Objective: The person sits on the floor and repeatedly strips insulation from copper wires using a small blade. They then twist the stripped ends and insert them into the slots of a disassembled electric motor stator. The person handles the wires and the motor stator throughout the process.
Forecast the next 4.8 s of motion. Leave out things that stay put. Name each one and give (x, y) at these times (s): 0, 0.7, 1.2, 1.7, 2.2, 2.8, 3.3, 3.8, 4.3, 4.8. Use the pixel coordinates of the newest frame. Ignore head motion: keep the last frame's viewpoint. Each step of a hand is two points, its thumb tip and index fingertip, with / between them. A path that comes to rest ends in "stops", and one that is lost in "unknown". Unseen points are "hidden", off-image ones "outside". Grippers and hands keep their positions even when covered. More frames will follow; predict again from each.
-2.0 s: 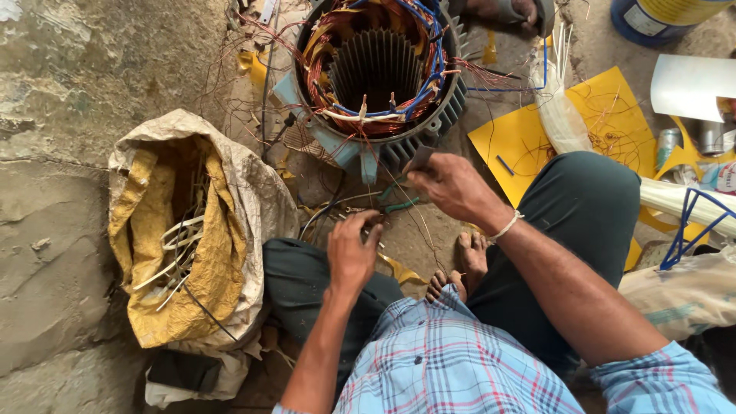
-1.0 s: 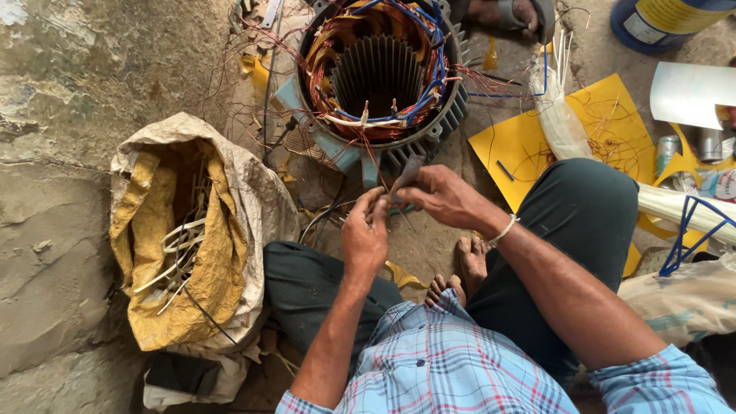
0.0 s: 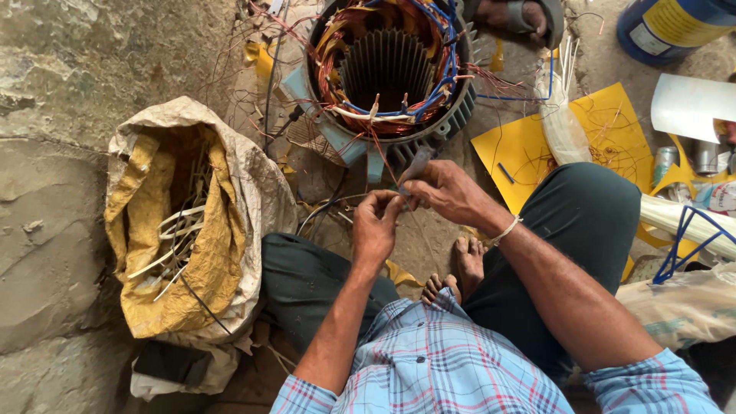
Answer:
copper lead wire: (391, 178) (365, 201) (365, 199) (363, 199) (366, 195) (367, 145) (372, 128) (372, 124) (357, 171) (330, 211)
left hand: (405, 184)/(404, 184) (409, 190)/(406, 189) (403, 190)/(401, 190) (398, 194)/(394, 194) (392, 199)/(395, 205) (374, 141)/(357, 118) (383, 115)/(370, 114) (387, 110)/(372, 104) (348, 196)/(343, 188) (288, 298)/(293, 290)
right hand: (386, 176)/(386, 183) (389, 172)/(394, 180) (388, 181)/(399, 186) (393, 187)/(399, 198) (407, 182)/(413, 188) (410, 176)/(414, 170) (417, 163)/(417, 144) (427, 154)/(437, 153) (432, 162)/(421, 145) (362, 241)/(357, 228)

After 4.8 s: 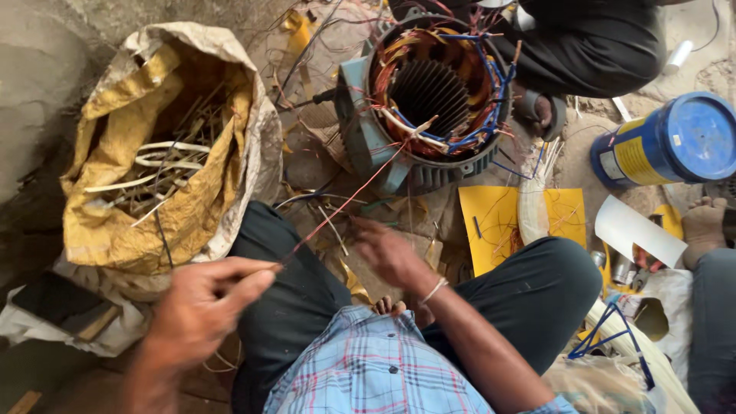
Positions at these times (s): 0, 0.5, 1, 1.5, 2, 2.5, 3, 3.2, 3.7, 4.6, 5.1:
small dark blade: hidden hidden (417, 205) (391, 250) (367, 292) (362, 292) (358, 291) (355, 291) (379, 268) (418, 229) hidden
copper lead wire: (343, 207) (374, 198) (371, 226) (369, 224) (365, 225) (363, 227) (362, 228) (358, 223) (359, 224) (367, 216) (358, 209)
left hand: (271, 279)/(273, 272) (342, 266)/(337, 244) (352, 272)/(352, 263) (343, 279)/(343, 275) (339, 280)/(341, 275) (335, 284)/(337, 279) (332, 285)/(332, 282) (330, 281)/(331, 277) (321, 284)/(322, 272) (331, 281)/(333, 291) (314, 276)/(313, 287)
right hand: (352, 246)/(349, 232) (403, 221)/(397, 210) (403, 205)/(400, 194) (394, 263)/(380, 246) (376, 274)/(359, 260) (374, 260)/(356, 243) (382, 241)/(363, 222) (363, 265)/(343, 252) (374, 280)/(349, 254) (404, 238)/(392, 218) (367, 248)/(346, 231)

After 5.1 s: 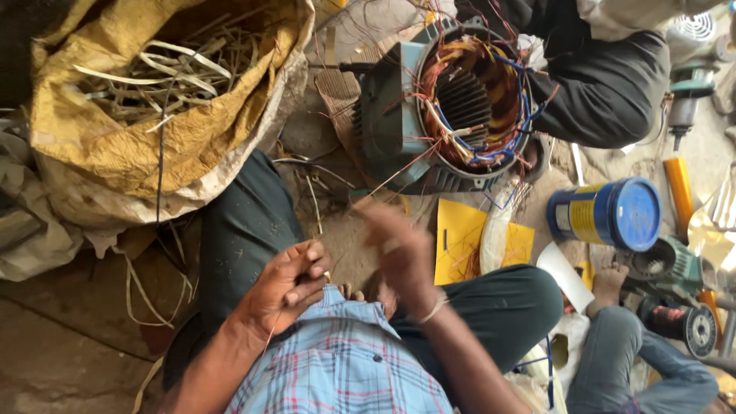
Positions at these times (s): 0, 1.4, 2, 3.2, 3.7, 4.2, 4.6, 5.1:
small dark blade: hidden hidden hidden (329, 249) (322, 252) (315, 256) (310, 259) (433, 216)
copper lead wire: (379, 189) (377, 213) (370, 209) (360, 186) (353, 189) (358, 198) (354, 190) (386, 208)
left hand: (315, 243)/(312, 255) (321, 279)/(321, 277) (312, 261)/(314, 266) (285, 237)/(283, 246) (281, 243)/(287, 254) (286, 254)/(292, 266) (283, 244)/(293, 258) (324, 267)/(333, 274)
right hand: (374, 230)/(362, 206) (404, 231)/(387, 210) (385, 219)/(373, 199) (332, 235)/(328, 206) (328, 243)/(321, 220) (330, 245)/(322, 217) (311, 263)/(307, 228) (417, 207)/(420, 188)

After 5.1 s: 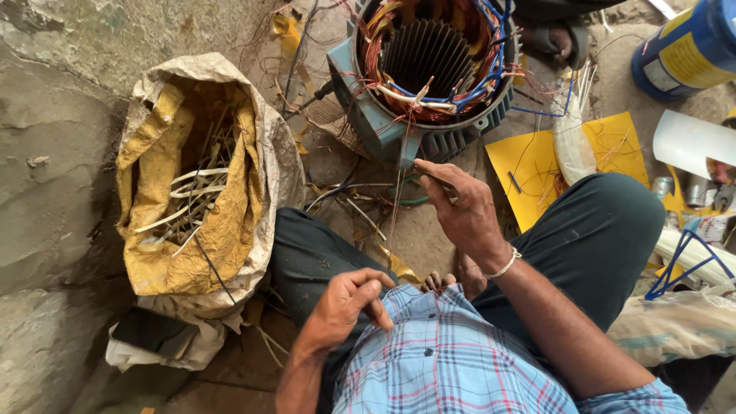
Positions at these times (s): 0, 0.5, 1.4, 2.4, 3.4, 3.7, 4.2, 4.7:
small dark blade: (442, 185) (417, 219) (375, 276) hidden (449, 185) (452, 176) (439, 226) (427, 270)
copper lead wire: (397, 201) (363, 187) (371, 196) (369, 202) (349, 198) (411, 203) (410, 194) (404, 206)
left hand: (372, 280)/(387, 280) (323, 269)/(335, 261) (349, 266)/(367, 261) (351, 274)/(345, 257) (300, 248)/(310, 227) (400, 282)/(411, 276) (424, 290)/(424, 285) (404, 292)/(403, 290)
right hand: (421, 186)/(414, 166) (359, 238)/(340, 221) (385, 250)/(354, 240) (401, 233)/(378, 219) (433, 194)/(426, 180) (435, 180)/(424, 166) (420, 236)/(400, 228) (430, 250)/(411, 245)

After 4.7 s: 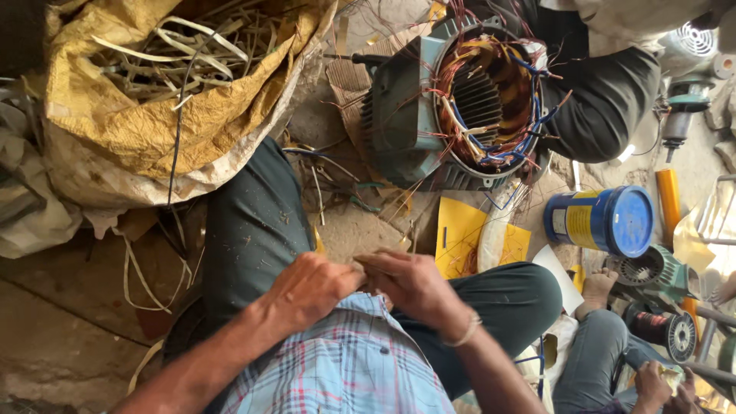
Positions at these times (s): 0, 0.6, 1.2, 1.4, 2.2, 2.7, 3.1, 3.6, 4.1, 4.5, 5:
small dark blade: (382, 274) (381, 259) (379, 244) (379, 239) (401, 237) (463, 211) (387, 286) (385, 273) (450, 208) hidden hidden
copper lead wire: (399, 209) (393, 205) (381, 186) (379, 192) (378, 200) (412, 226) (402, 213) (391, 209) (396, 209) (394, 206) (393, 202)
left hand: (359, 283)/(357, 282) (348, 259)/(341, 244) (305, 216)/(314, 214) (312, 224)/(321, 223) (353, 253)/(338, 253) (372, 290)/(378, 287) (352, 286)/(350, 284) (347, 280)/(341, 274) (343, 273)/(349, 255) (346, 263)/(342, 258) (333, 246)/(353, 255)
right hand: (393, 258)/(381, 245) (416, 209)/(408, 190) (377, 216)/(367, 193) (360, 242)/(352, 223) (382, 230)/(377, 211) (448, 204)/(444, 188) (393, 269)/(384, 254) (379, 269)/(368, 249) (435, 202)/(433, 185) (396, 239)/(385, 223) (409, 216)/(403, 196)

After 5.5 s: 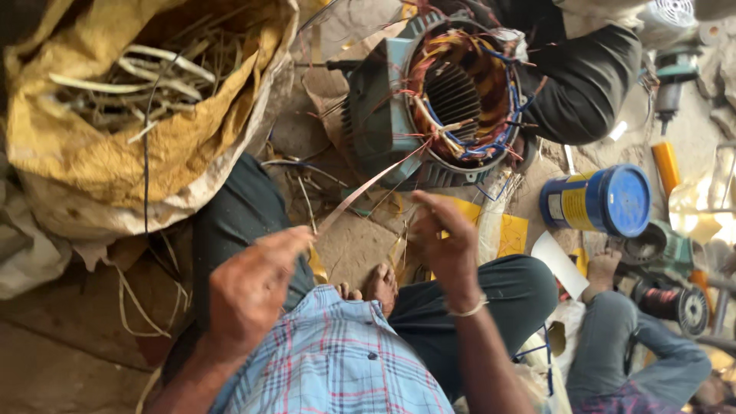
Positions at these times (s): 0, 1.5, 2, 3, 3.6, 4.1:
copper lead wire: (363, 189) (394, 196) (393, 192) (431, 167) (413, 159) (392, 181)
left hand: (300, 260)/(311, 240) (377, 240)/(382, 220) (402, 226)/(393, 217) (416, 180)/(414, 173) (409, 161)/(407, 159) (332, 243)/(340, 247)
right hand: (419, 221)/(415, 200) (440, 194)/(439, 186) (444, 180)/(435, 179) (447, 184)/(425, 175) (449, 179)/(433, 171) (427, 193)/(410, 184)

